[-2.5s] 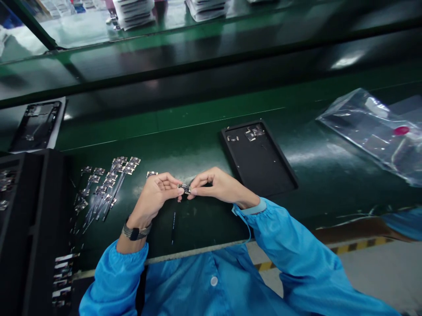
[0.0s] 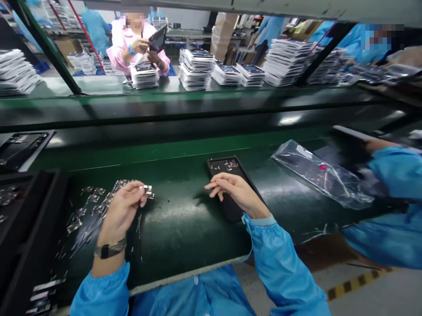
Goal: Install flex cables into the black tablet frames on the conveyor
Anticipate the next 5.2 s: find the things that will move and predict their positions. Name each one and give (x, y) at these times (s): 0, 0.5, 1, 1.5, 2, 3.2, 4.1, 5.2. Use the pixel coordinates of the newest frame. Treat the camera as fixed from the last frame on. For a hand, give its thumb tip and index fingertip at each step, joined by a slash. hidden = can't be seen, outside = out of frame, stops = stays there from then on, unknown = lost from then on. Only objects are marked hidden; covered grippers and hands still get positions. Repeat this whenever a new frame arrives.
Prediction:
flex cable with metal connector: (145, 192) (167, 201) (176, 205) (178, 207) (174, 204) (175, 207) (147, 201) hidden
left hand: (147, 190)/(142, 186) (172, 195)/(168, 193) (177, 200)/(178, 200) (177, 200)/(179, 204) (174, 196)/(172, 195) (177, 199)/(175, 200) (122, 189)/(123, 188) (147, 223)/(147, 206)
right hand: (214, 179)/(212, 182) (184, 192)/(186, 196) (182, 194)/(181, 198) (179, 199)/(179, 204) (180, 204)/(179, 207) (179, 206)/(180, 208) (185, 188)/(184, 194) (190, 187)/(187, 192)

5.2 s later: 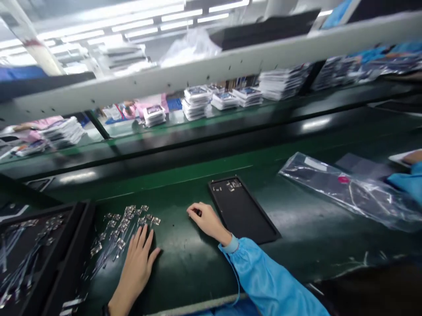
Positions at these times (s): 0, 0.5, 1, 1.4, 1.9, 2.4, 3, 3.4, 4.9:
flex cable with metal connector: hidden hidden hidden hidden hidden (115, 246) (153, 226) (175, 222) (174, 221)
right hand: (190, 211)/(187, 215) (191, 102)/(186, 108) (214, 69)/(214, 67) (235, 178)/(235, 180) (225, 177)/(226, 177) (186, 201)/(189, 199) (180, 213)/(180, 212) (179, 214)/(180, 215) (180, 217)/(180, 220)

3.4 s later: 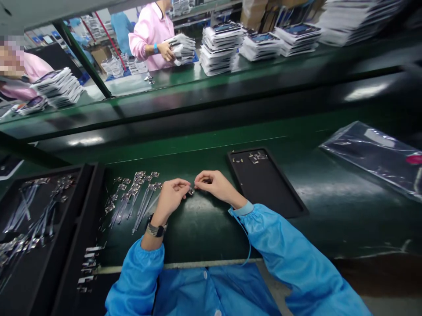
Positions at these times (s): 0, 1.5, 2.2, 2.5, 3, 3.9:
right hand: (194, 184)/(194, 185) (195, 186)/(194, 190) (196, 187)/(196, 191) (197, 189)/(197, 193) (196, 190)/(196, 192) (195, 194)/(196, 194)

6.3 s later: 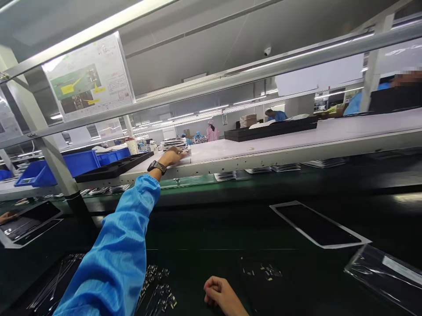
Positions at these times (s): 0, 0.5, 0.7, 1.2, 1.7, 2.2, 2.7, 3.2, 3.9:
small anti-static bag: (184, 154) (195, 207) (209, 278) outside outside outside outside outside outside
left hand: (187, 152)/(180, 157) (189, 185)/(187, 202) (202, 260)/(202, 282) (199, 306)/(195, 311) (195, 293)/(197, 299) (199, 298)/(199, 307) (197, 296)/(197, 306) (196, 297)/(195, 307) (196, 296)/(194, 303)
right hand: (206, 289)/(206, 290) (204, 270)/(209, 284) (222, 261)/(221, 279) (197, 305)/outside (194, 298)/outside (194, 297)/outside (194, 293)/(209, 314) (194, 309)/outside (193, 301)/outside

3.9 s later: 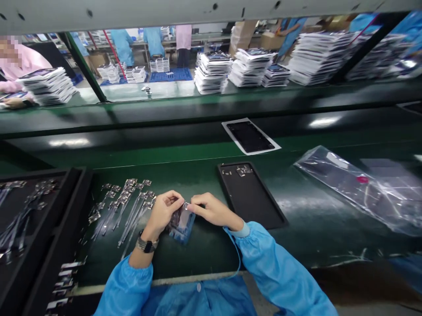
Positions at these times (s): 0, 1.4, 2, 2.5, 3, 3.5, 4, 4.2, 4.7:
small anti-static bag: (181, 222) (182, 211) (190, 222) (191, 220) (198, 216) (195, 215) (179, 199) (196, 207) (268, 194)
left hand: (187, 199)/(183, 202) (184, 198)/(181, 201) (192, 207)/(190, 211) (191, 204)/(191, 212) (190, 206)/(194, 212) (195, 204)/(197, 209) (177, 190)/(177, 193) (199, 198)/(195, 191) (266, 183)/(266, 183)
right hand: (186, 205)/(202, 212) (187, 205)/(205, 211) (183, 199)/(198, 209) (184, 196)/(193, 209) (186, 192)/(195, 205) (188, 188)/(201, 201) (215, 170)/(219, 188) (229, 165)/(231, 181) (269, 205)/(270, 198)

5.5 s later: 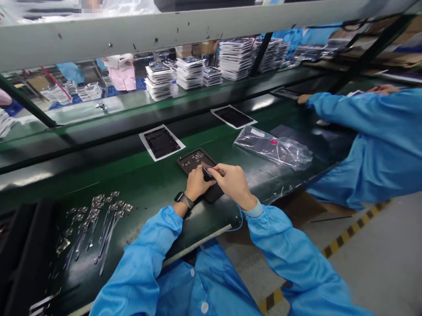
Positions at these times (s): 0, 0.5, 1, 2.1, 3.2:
small anti-static bag: (209, 173) (214, 170) (218, 170) (230, 176) (293, 192)
small white paper slip: hidden hidden hidden (199, 181) (186, 167)
left hand: (213, 182)/(206, 171) (202, 190)/(202, 180) (192, 181)/(195, 181) (197, 180)/(199, 179) (188, 162)/(188, 165)
right hand: (209, 169)/(210, 176) (221, 166)/(224, 174) (230, 163)/(233, 172) (244, 172)/(243, 180) (284, 183)/(283, 195)

